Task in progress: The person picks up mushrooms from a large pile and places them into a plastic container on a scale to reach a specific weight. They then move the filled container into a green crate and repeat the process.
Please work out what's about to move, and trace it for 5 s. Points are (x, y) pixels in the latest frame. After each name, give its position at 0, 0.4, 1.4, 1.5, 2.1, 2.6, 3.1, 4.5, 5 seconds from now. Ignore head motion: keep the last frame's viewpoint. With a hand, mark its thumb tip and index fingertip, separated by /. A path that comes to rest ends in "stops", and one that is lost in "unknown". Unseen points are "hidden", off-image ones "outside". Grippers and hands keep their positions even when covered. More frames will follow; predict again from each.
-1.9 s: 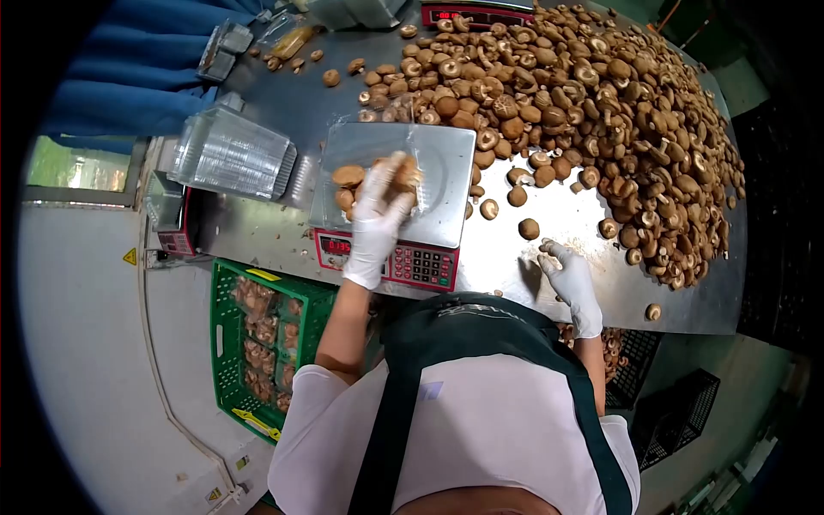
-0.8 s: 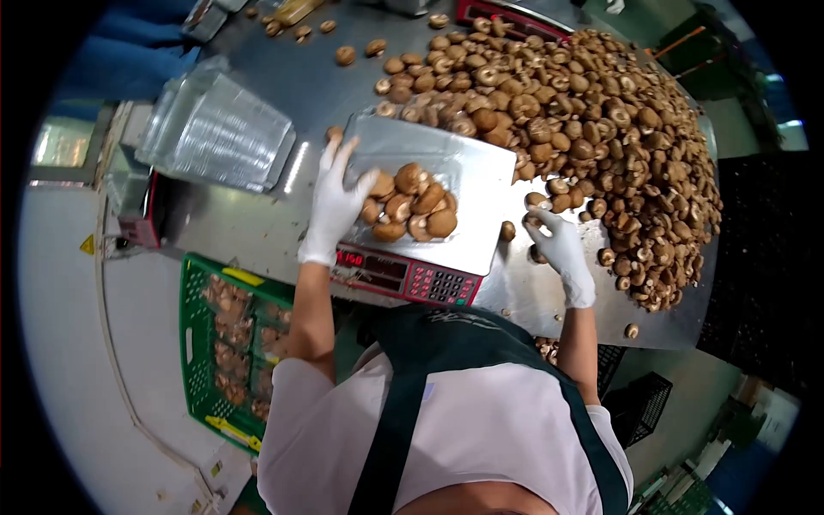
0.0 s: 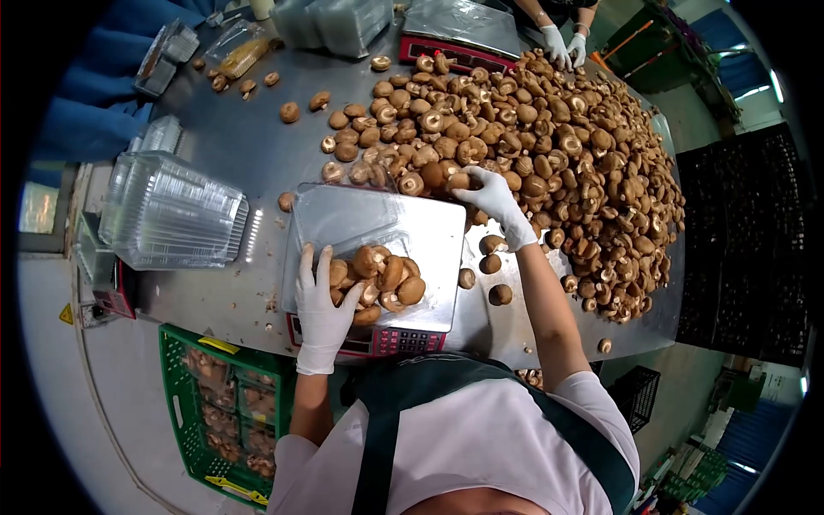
clear plastic clamshell container: (373, 273) (389, 276) (379, 277) (379, 277) (370, 291) (379, 272) (388, 313) (205, 394) hidden
brown mushroom: (460, 183) (489, 214) hidden hidden hidden hidden hidden hidden hidden
left hand: (358, 287)/(329, 249) (368, 284)/(341, 246) (258, 227)/(262, 212) (267, 217)/(270, 200) (261, 243)/(274, 217) (347, 332)/(341, 322) (354, 349)/(333, 333) (206, 403)/(208, 409) (142, 307)/(125, 299)
right hand: (455, 198)/(464, 176) (514, 204)/(478, 189) (473, 269)/(481, 240) (472, 275)/(478, 247) (470, 277)/(471, 253) (441, 290)/(440, 280) (448, 319)/(450, 313) (353, 386)/(350, 379) (373, 378)/(376, 366)

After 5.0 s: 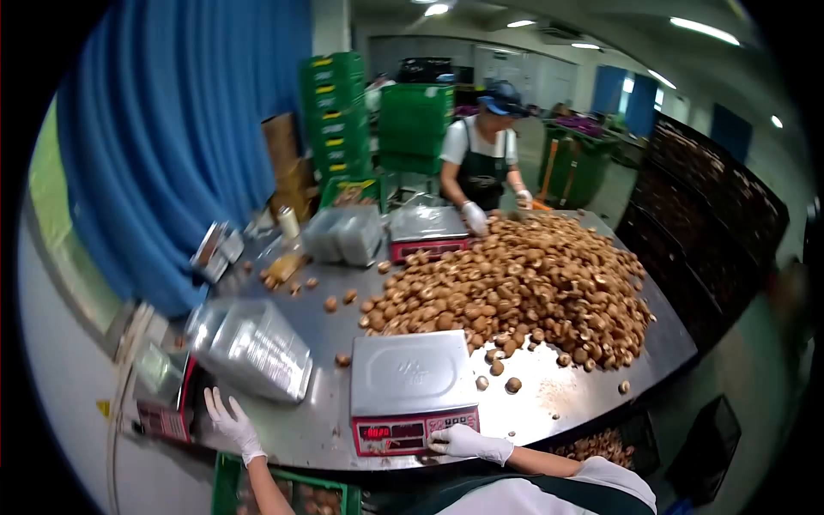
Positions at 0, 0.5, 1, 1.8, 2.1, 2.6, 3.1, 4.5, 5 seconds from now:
clear plastic clamshell container: hidden hidden (217, 310) (400, 370) (411, 357) stops
left hand: (228, 400)/(213, 389) (252, 336)/(247, 338) (197, 297)/(194, 304) (409, 396)/(400, 392) (481, 342)/(476, 318) (576, 308)/(584, 272) (537, 304)/(541, 277) (507, 343)/(500, 336) (525, 393)/(526, 375)
right hand: (430, 448)/(430, 444) (460, 442)/(457, 440) (491, 431)/(485, 432) (525, 407)/(521, 407) (576, 346)/(590, 328) (573, 298)/(594, 282) (546, 295)/(557, 273) (576, 382)/(571, 365) (561, 379)/(563, 364)

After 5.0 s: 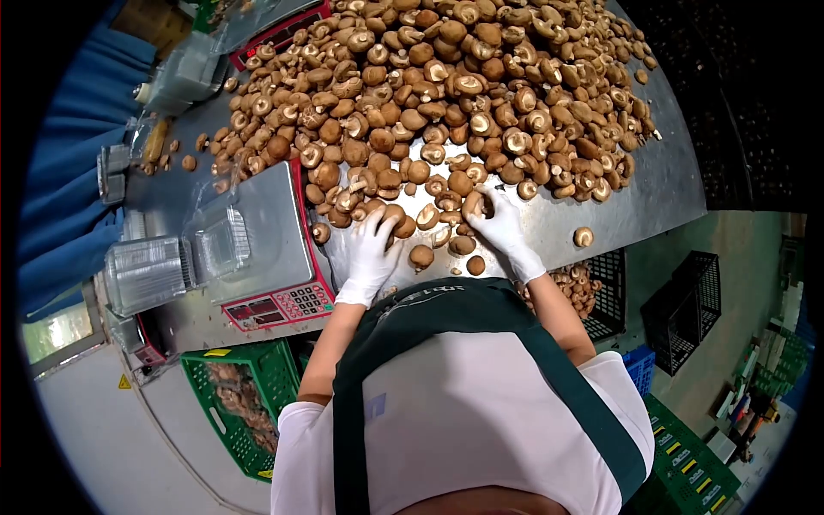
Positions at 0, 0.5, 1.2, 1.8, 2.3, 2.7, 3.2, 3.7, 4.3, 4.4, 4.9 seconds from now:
handful of brown mushrooms: hidden hidden (422, 221) (373, 247) (376, 247) (380, 235) (369, 234) (373, 238) (386, 232) (381, 232) (374, 238)
brown mushroom: (474, 206) (504, 215) (490, 230) hidden hidden hidden hidden hidden hidden hidden hidden
brown mushroom: hidden hidden hidden (410, 119) (434, 168) (400, 221) (386, 212) hidden hidden hidden hidden
brown mushroom: hidden hidden hidden hidden hidden hidden (420, 137) (454, 162) (407, 211) (399, 213) (389, 226)
left hand: (399, 242)/(395, 216) (382, 272)/(372, 262) (406, 220)/(419, 216) (341, 223)/(380, 215) (345, 216)/(390, 199) (339, 210)/(388, 189) (318, 212)/(360, 180) (339, 200)/(381, 188) (348, 206)/(393, 193) (344, 207)/(389, 196) (340, 210)/(381, 197)
right hand: (469, 215)/(479, 186) (508, 192)/(500, 190) (481, 204)/(481, 178) (411, 132)/(401, 118) (440, 171)/(436, 152) (416, 183)/(409, 167) (419, 149)/(416, 123) (461, 167)/(456, 146) (419, 171)/(425, 180) (411, 141)/(415, 132) (422, 146)/(417, 120)

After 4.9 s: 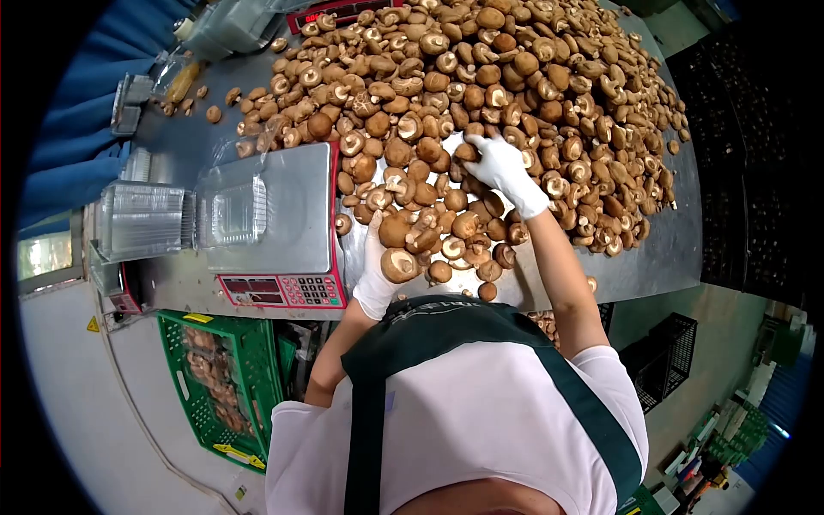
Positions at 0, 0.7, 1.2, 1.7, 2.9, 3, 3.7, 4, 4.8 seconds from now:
handful of brown mushrooms: (403, 246) (376, 264) (383, 267) (392, 267) (405, 280) (407, 283) (410, 287) (409, 283) (402, 260)
brown mushroom: (466, 152) (450, 209) hidden hidden hidden hidden hidden hidden hidden
round brown mushroom: hidden hidden hidden hidden (450, 222) (450, 219) (451, 223) (439, 233) (418, 225)
left hand: (376, 209)/(419, 207) (345, 237)/(383, 229) (352, 231)/(394, 220) (366, 229)/(408, 221) (380, 230)/(427, 221) (382, 232)/(431, 220) (383, 238)/(435, 225) (382, 233)/(428, 226) (374, 216)/(404, 219)
right hand: (468, 166)/(468, 139) (442, 243)/(437, 220) (430, 175)/(419, 165) (433, 206)/(427, 182) (440, 234)/(427, 218) (446, 224)/(430, 211) (453, 209)/(437, 208) (447, 214)/(430, 212) (436, 232)/(430, 211)

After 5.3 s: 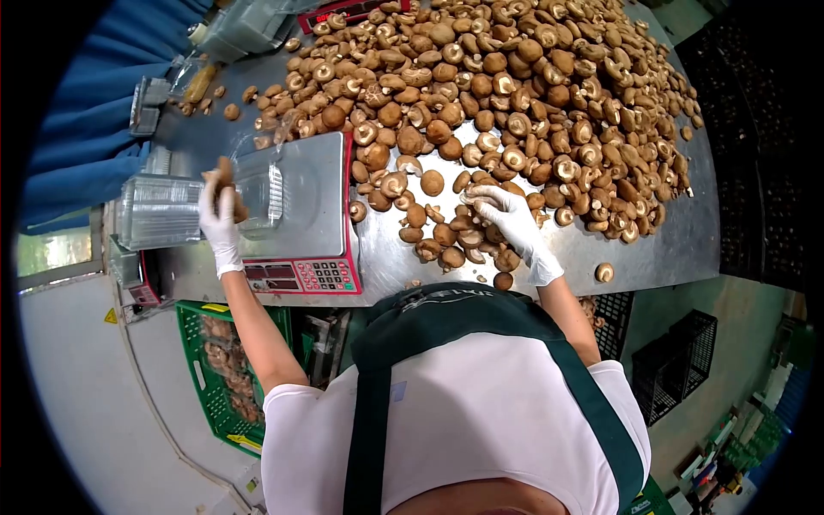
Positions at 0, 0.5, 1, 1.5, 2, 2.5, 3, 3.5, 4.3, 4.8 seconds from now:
handful of brown mushrooms: (227, 193) (244, 213) stops
brown mushroom: hidden hidden hidden (390, 241) (420, 235) hidden hidden hidden hidden hidden
brown mushroom: hidden hidden (440, 132) (440, 132) (424, 129) (446, 155) (422, 200) (225, 213) hidden hidden
bunch of small mushrooms: hidden hidden hidden hidden hidden hidden (456, 232) (456, 232) (461, 224) (512, 274)
left hand: (227, 189)/(217, 172) (286, 192)/(280, 181) (432, 152)/(416, 128) (375, 225)/(393, 221) (420, 233)/(434, 220) (422, 206)/(404, 186) (431, 215)/(406, 185) (228, 193)/(218, 186) (438, 248)/(418, 188) (483, 291)/(511, 249)
right hand: (476, 206)/(468, 194) (436, 190)/(431, 169) (457, 192)/(459, 173) (430, 178)/(434, 171) (430, 146)/(423, 122) (454, 146)/(440, 153) (450, 184)/(451, 198) (513, 180)/(512, 177) (442, 184)/(449, 155) (529, 270)/(529, 250)

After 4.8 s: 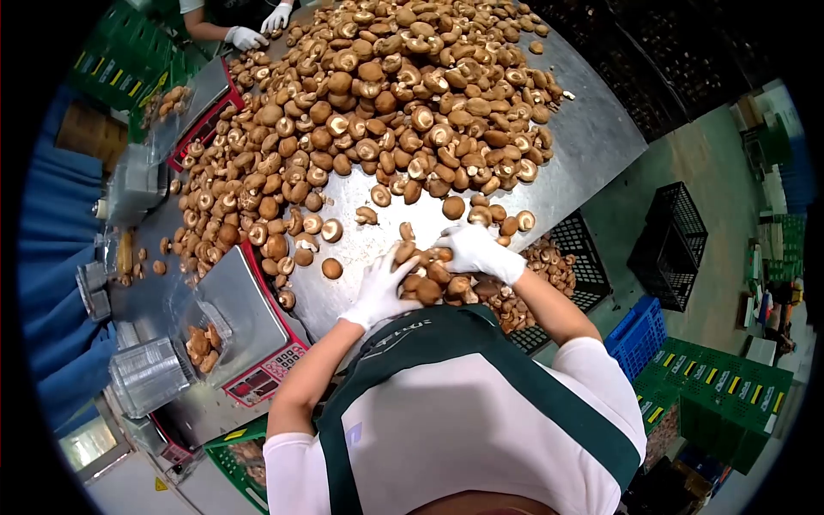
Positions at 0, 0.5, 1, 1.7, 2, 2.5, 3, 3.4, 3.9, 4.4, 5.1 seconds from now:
bunch of small mushrooms: (435, 277) (522, 265) hidden hidden hidden hidden hidden hidden hidden hidden hidden
bunch of small mushrooms: hidden hidden hidden hidden hidden hidden hidden (407, 274) (407, 274) (431, 265) (525, 271)
left hand: (417, 306)/(416, 258) (501, 295)/(516, 256) (469, 297)/(460, 246) (484, 160)/(483, 106) (436, 159)/(448, 118) (337, 227)/(315, 190) (364, 277)/(340, 252) (367, 244)/(337, 222) (356, 288)/(335, 273) (418, 275)/(389, 225) (451, 247)/(440, 214)
right hand: (447, 264)/(439, 247) (552, 235)/(554, 225) (477, 240)/(481, 218) (497, 129)/(514, 110) (438, 144)/(461, 104) (352, 241)/(344, 200) (430, 225)/(435, 190) (404, 238)/(404, 211) (406, 220)/(405, 201) (420, 228)/(421, 212) (544, 201)/(549, 198)

